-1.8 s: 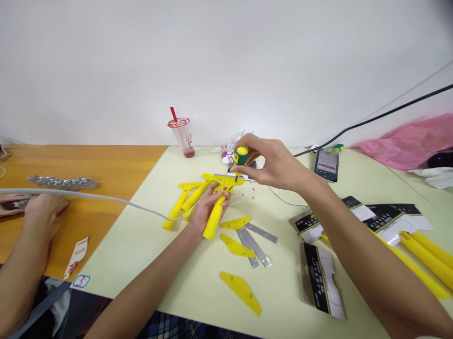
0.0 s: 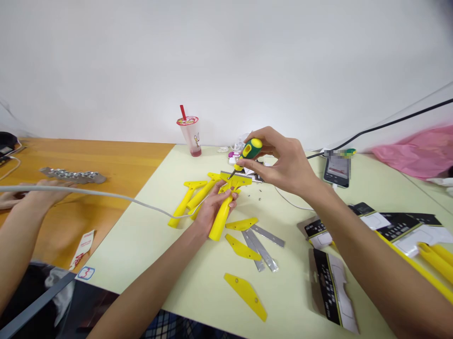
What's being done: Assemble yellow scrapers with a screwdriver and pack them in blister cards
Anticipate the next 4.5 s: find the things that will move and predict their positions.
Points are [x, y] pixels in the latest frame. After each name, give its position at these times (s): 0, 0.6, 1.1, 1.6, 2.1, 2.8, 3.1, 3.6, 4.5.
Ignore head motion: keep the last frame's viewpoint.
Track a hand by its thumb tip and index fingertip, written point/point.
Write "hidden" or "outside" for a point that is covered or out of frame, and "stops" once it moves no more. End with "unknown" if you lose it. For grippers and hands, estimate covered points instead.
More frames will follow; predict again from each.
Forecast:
green and yellow screwdriver: [249, 152] [248, 152] [247, 156] stops
right hand: [237, 164]/[244, 146] [237, 165]/[244, 148] [234, 169]/[235, 148] [235, 170]/[236, 159] stops

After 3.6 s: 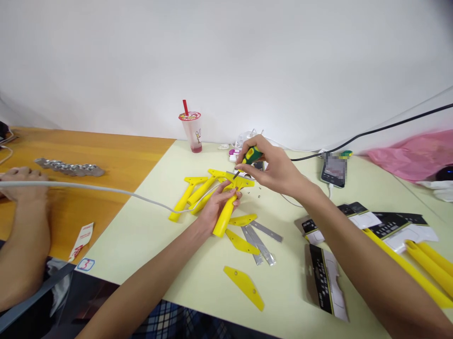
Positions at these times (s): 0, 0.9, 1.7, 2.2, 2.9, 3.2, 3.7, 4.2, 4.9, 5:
green and yellow screwdriver: [251, 156] [250, 156] [266, 144] [445, 115] [314, 179] [313, 179] [311, 179] [266, 158] [282, 147] [289, 144]
yellow scraper with blade: [230, 203] [229, 202] [232, 191] [240, 145] [241, 86] [240, 126] [214, 211] [208, 214] [207, 210] [205, 210]
black and white blister card: hidden hidden hidden hidden hidden hidden [244, 168] [245, 166] [261, 148] [271, 149]
left hand: [238, 192]/[229, 183] [238, 192]/[228, 182] [241, 178]/[230, 168] [254, 123]/[241, 115] [226, 74]/[239, 17] [241, 120]/[243, 78] [230, 189]/[225, 181] [214, 188]/[215, 184] [208, 186]/[215, 180] [207, 185]/[213, 177]
right hand: [238, 167]/[242, 154] [236, 168]/[240, 154] [252, 156]/[259, 128] [381, 125]/[405, 113] [310, 183]/[311, 177] [310, 184]/[310, 178] [307, 180]/[311, 175] [256, 160]/[265, 158] [274, 155]/[281, 157] [283, 151]/[288, 152]

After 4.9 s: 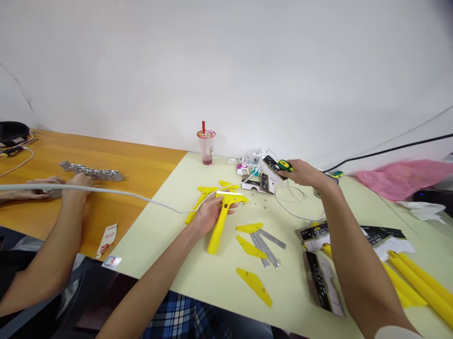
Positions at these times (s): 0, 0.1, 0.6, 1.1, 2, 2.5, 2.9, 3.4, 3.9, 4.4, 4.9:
green and yellow screwdriver: [286, 166] [292, 164] [302, 156] [304, 161] [281, 163] [289, 157] [281, 163] [273, 166] [283, 162] [297, 157] [312, 152]
yellow scraper with blade: [222, 217] [221, 216] [208, 206] [222, 159] [229, 130] [241, 142] [215, 131] [215, 109] [230, 116] [250, 143] [248, 148]
black and white blister card: [273, 169] [281, 170] [300, 168] [337, 168] [259, 169] [258, 166] [240, 157] [236, 164] [240, 147] [267, 137] [264, 110]
left hand: [225, 196]/[229, 191] [224, 195]/[228, 188] [211, 185]/[216, 176] [223, 135]/[234, 127] [211, 104]/[219, 107] [247, 124]/[240, 125] [214, 104]/[203, 113] [202, 78]/[189, 95] [227, 93]/[211, 107] [257, 127]/[245, 131] [260, 125]/[243, 127]
right hand: [279, 172]/[285, 175] [286, 169]/[291, 171] [297, 161]/[302, 164] [290, 164]/[297, 170] [271, 167]/[261, 158] [270, 155]/[273, 156] [264, 163]/[264, 164] [261, 169]/[258, 168] [267, 161]/[266, 161] [277, 154]/[277, 153] [289, 146]/[289, 137]

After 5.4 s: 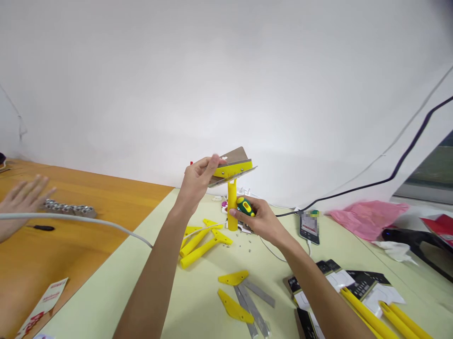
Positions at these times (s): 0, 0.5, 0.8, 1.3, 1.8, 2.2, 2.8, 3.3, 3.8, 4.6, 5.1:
green and yellow screwdriver: [246, 207] [251, 203] [257, 199] [257, 198] [244, 212] [255, 206] [264, 236] outside outside outside [303, 292]
yellow scraper with blade: [232, 189] [228, 212] [234, 203] [243, 197] [246, 207] [253, 192] [270, 226] outside outside [351, 338] [317, 316]
black and white blister card: [235, 162] [221, 218] [226, 209] [228, 202] [230, 187] [247, 182] [237, 205] [291, 292] [311, 286] [293, 288] [293, 288]
black and white blister card: [307, 325] [307, 325] [307, 325] [307, 325] [307, 325] [307, 325] [307, 325] [307, 325] [307, 325] outside outside
left hand: [226, 156]/[227, 164] [234, 182]/[234, 171] [228, 174]/[228, 186] [229, 193]/[225, 183] [245, 192]/[239, 178] [247, 199]/[238, 161] [242, 196]/[235, 188] [287, 284]/[285, 267] [301, 281]/[303, 267] outside outside
right hand: [228, 209]/[230, 211] [241, 207]/[239, 201] [243, 200]/[246, 197] [251, 199]/[247, 191] [229, 216]/[236, 211] [241, 202]/[246, 201] [260, 234]/[265, 228] outside [337, 332]/[337, 332] outside/[352, 332] [299, 283]/[290, 269]

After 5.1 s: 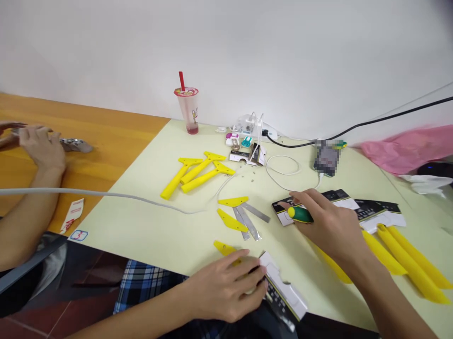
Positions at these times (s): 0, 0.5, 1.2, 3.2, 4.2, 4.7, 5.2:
green and yellow screwdriver: [300, 215] [300, 216] [301, 218] hidden [237, 194] [238, 143] [221, 127]
black and white blister card: [282, 290] [264, 281] [232, 196] hidden [275, 184] stops
yellow scraper handle: [176, 178] [176, 178] [176, 178] [181, 163] [189, 171] [186, 170] [184, 172]
yellow clamp plate: [233, 202] [233, 202] [233, 202] [233, 202] [226, 200] [228, 159] [207, 138]
left hand: [259, 299]/[264, 284] [248, 292]/[258, 287] [216, 203]/[216, 207] [179, 151]/[178, 145] [189, 158]/[188, 154] [187, 157]/[187, 153] [188, 158]/[194, 149]

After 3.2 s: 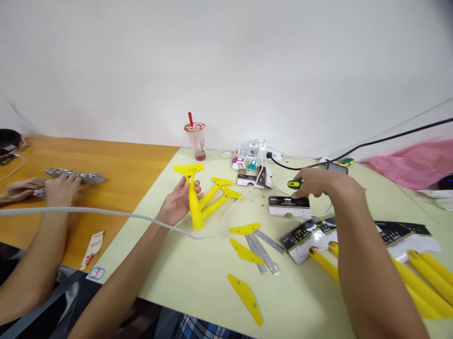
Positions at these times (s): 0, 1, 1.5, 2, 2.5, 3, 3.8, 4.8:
green and yellow screwdriver: hidden [249, 220] [246, 177] [230, 163] [223, 166] [220, 168] [222, 186] [236, 199]
yellow scraper handle: [193, 194] [202, 201] [199, 200] [197, 202] [195, 207] [195, 203] [198, 208] [198, 216]
yellow clamp plate: [245, 229] [238, 227] [238, 192] [218, 174] [201, 178] [202, 177] [206, 184] [213, 195]
left hand: [191, 184]/[190, 177] [201, 188]/[200, 185] [199, 187]/[198, 184] [200, 189]/[204, 179] [203, 189]/[207, 180] [200, 182]/[204, 179] [210, 191]/[210, 194] [214, 199]/[217, 199]

